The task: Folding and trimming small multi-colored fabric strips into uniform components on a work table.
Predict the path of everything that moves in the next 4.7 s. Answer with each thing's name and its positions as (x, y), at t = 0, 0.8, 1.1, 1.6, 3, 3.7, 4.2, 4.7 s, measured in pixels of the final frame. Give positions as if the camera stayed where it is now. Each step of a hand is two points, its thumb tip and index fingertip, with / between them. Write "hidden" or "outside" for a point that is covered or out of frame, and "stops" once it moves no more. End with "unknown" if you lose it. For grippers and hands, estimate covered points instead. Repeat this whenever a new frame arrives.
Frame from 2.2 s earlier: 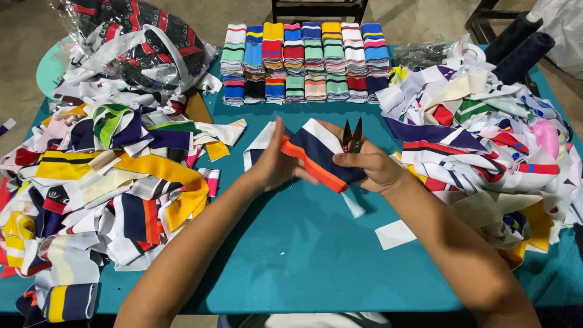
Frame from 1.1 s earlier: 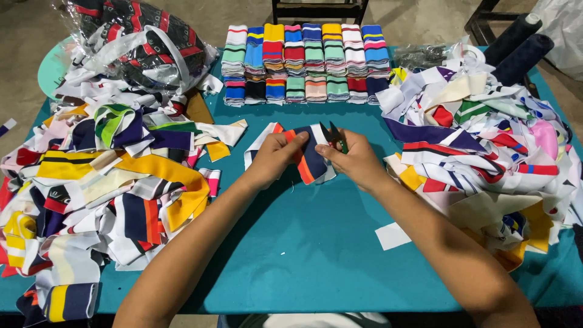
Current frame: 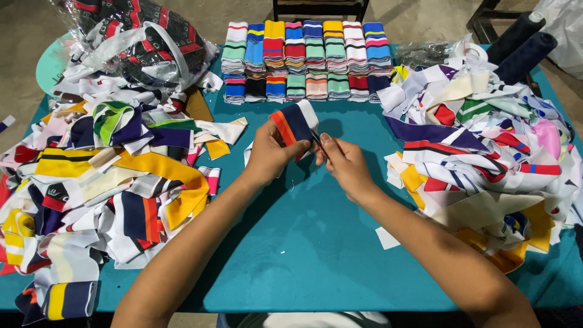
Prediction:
navy, orange and white striped fabric strip: (294, 125) (301, 132) (300, 131) (297, 128) (302, 130) (304, 131) (309, 136) (309, 136)
black thread snips: (318, 141) (323, 142) (320, 139) (322, 140) (326, 140) (327, 140) stops
left hand: (309, 142)/(302, 123) (317, 143)/(305, 141) (317, 140)/(305, 137) (315, 141)/(302, 134) (319, 147)/(307, 134) (323, 148)/(309, 135) (326, 157)/(315, 140) (327, 158)/(318, 139)
right hand: (323, 133)/(313, 161) (325, 133)/(318, 163) (326, 133)/(320, 165) (327, 134)/(317, 156) (331, 132)/(325, 162) (333, 132)/(326, 161) (332, 132)/(330, 161) (333, 132)/(336, 161)

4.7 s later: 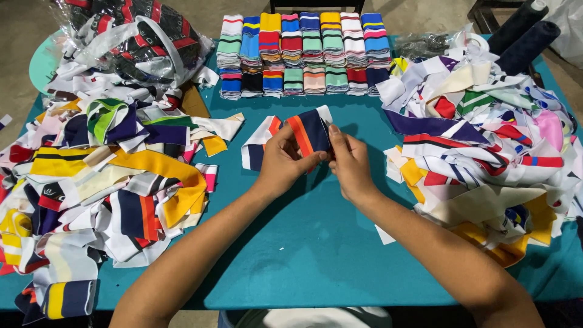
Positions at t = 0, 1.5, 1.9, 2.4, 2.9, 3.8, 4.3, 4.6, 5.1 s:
navy, orange and white striped fabric strip: (307, 131) (297, 125) (299, 125) (300, 125) (300, 125) (304, 130) (303, 128) (306, 131) (304, 147)
black thread snips: (329, 133) (325, 148) (325, 145) (326, 145) (325, 142) (327, 142) (328, 142) (328, 143) (325, 150)
left hand: (325, 153)/(315, 133) (307, 136)/(300, 124) (309, 137)/(300, 122) (311, 138)/(301, 121) (309, 138)/(299, 120) (316, 145)/(304, 118) (315, 145)/(302, 116) (318, 147)/(306, 118) (309, 130)/(304, 141)
right hand: (332, 126)/(334, 156) (326, 135)/(313, 138) (326, 135)/(314, 141) (326, 135)/(314, 141) (328, 134)/(316, 140) (328, 134)/(317, 141) (330, 134)/(318, 143) (329, 132)/(320, 140) (324, 136)/(318, 153)

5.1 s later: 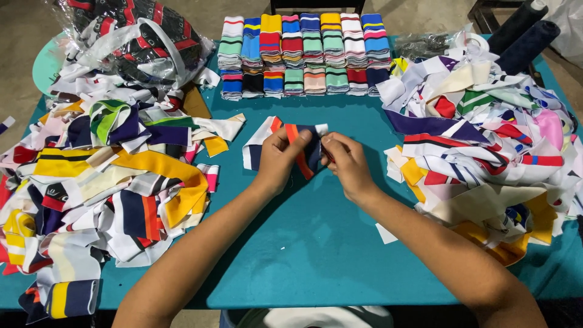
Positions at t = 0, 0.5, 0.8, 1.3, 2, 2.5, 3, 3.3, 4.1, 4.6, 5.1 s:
navy, orange and white striped fabric strip: (304, 148) (293, 132) (305, 141) (341, 132) (237, 104) (299, 144) (313, 155) (310, 149) (305, 149) (304, 148) (287, 124)
black thread snips: (325, 150) (350, 124) (340, 134) (374, 113) (373, 105) (337, 126) (341, 132) (338, 127) (345, 126) (342, 125) (318, 140)
left hand: (310, 130)/(305, 141) (291, 121)/(294, 126) (292, 122)/(299, 131) (268, 106)/(322, 153) (228, 66)/(227, 81) (311, 149)/(322, 132) (307, 126)/(313, 154) (309, 137)/(309, 147) (309, 135)/(303, 145) (300, 128)/(299, 146) (295, 127)/(288, 120)
right hand: (325, 137)/(319, 154) (334, 118)/(328, 125) (312, 148)/(326, 151) (355, 137)/(343, 118) (353, 111)/(352, 107) (324, 134)/(322, 134) (324, 151)/(337, 158) (322, 139)/(320, 132) (326, 134)/(325, 131) (326, 128)/(323, 127) (326, 132)/(316, 153)

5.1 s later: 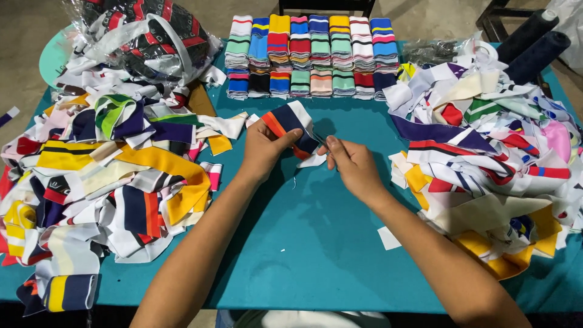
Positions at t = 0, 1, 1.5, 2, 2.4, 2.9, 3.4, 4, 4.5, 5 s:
navy, orange and white striped fabric strip: (291, 126) (304, 131) (304, 131) (307, 133) (308, 133) (310, 137) (312, 134) (316, 158) (315, 155) (303, 141)
black thread snips: (322, 143) (326, 139) (326, 139) (327, 140) (328, 140) (330, 143) (332, 144) (347, 134) (343, 140) (337, 140)
left hand: (300, 129)/(293, 122) (323, 140)/(312, 136) (322, 141)/(312, 141) (331, 143)/(315, 143) (327, 143)/(312, 145) (333, 149)/(318, 146) (330, 147)/(316, 136) (316, 131)/(317, 142) (313, 137)/(325, 158) (305, 134)/(303, 125)
right hand: (331, 135)/(320, 156) (328, 133)/(324, 162) (327, 134)/(329, 164) (330, 131)/(329, 161) (330, 132)/(330, 160) (331, 130)/(330, 159) (332, 131)/(330, 159) (322, 141)/(326, 144) (323, 160)/(331, 161) (344, 127)/(330, 149)

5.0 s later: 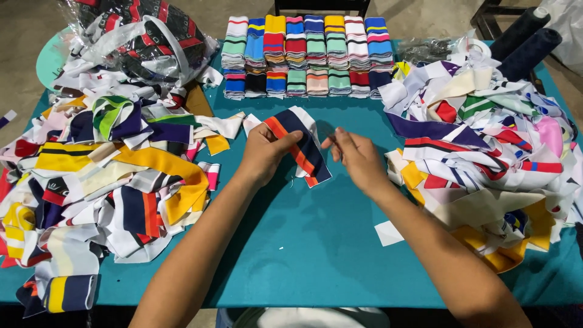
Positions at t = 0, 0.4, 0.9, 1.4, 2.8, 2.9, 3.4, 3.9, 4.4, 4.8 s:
navy, orange and white striped fabric strip: (299, 141) (296, 137) (299, 138) (299, 139) (304, 140) (304, 140) (306, 141) (307, 140) (311, 139) (295, 148)
black thread snips: (332, 139) (319, 146) (320, 143) (320, 142) (325, 142) (325, 141) (326, 141) (327, 141) (347, 132) (353, 148)
left hand: (300, 135)/(298, 125) (308, 146)/(301, 130) (313, 150)/(307, 135) (314, 149)/(307, 134) (320, 155)/(312, 137) (320, 156)/(312, 139) (323, 158)/(315, 138) (323, 157)/(314, 137) (333, 180)/(330, 148) (256, 109)/(266, 119)
right hand: (338, 127)/(325, 149) (326, 135)/(320, 164) (326, 135)/(321, 163) (326, 135)/(320, 161) (327, 132)/(327, 164) (327, 133)/(327, 164) (329, 133)/(327, 163) (331, 131)/(328, 161) (324, 137)/(331, 142) (335, 174)/(324, 154)

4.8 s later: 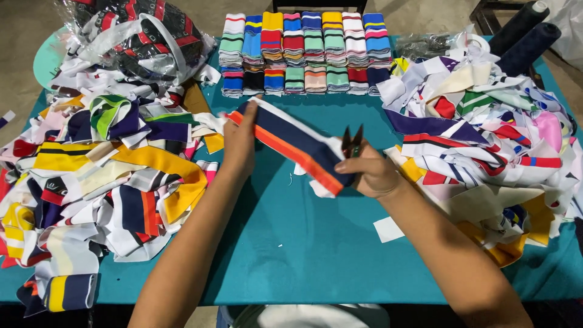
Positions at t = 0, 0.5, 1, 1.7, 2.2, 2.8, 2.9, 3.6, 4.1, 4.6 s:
navy, orange and white striped fabric strip: (293, 146) (319, 169) (323, 168) (294, 155) (300, 145) (306, 157) (306, 157) (304, 143) stops
black thread snips: (352, 145) (335, 142) (341, 136) (321, 145) (317, 141) (323, 140) (323, 141) (326, 147) stops
left hand: (254, 107)/(264, 117) (312, 137)/(312, 176) (315, 135)/(321, 163) (282, 118)/(287, 121) (297, 133)/(293, 110) (313, 139)/(306, 140) (306, 131)/(301, 147) (315, 142)/(305, 136) (314, 144)/(305, 134) (318, 148)/(308, 135)
right hand: (334, 171)/(323, 152) (314, 152)/(325, 155) (339, 128)/(341, 160) (323, 136)/(316, 152) (321, 137)/(313, 155) (322, 134)/(320, 162) (320, 133)/(321, 163) (324, 136)/(320, 152) (325, 135)/(320, 151) (324, 135)/(318, 143)

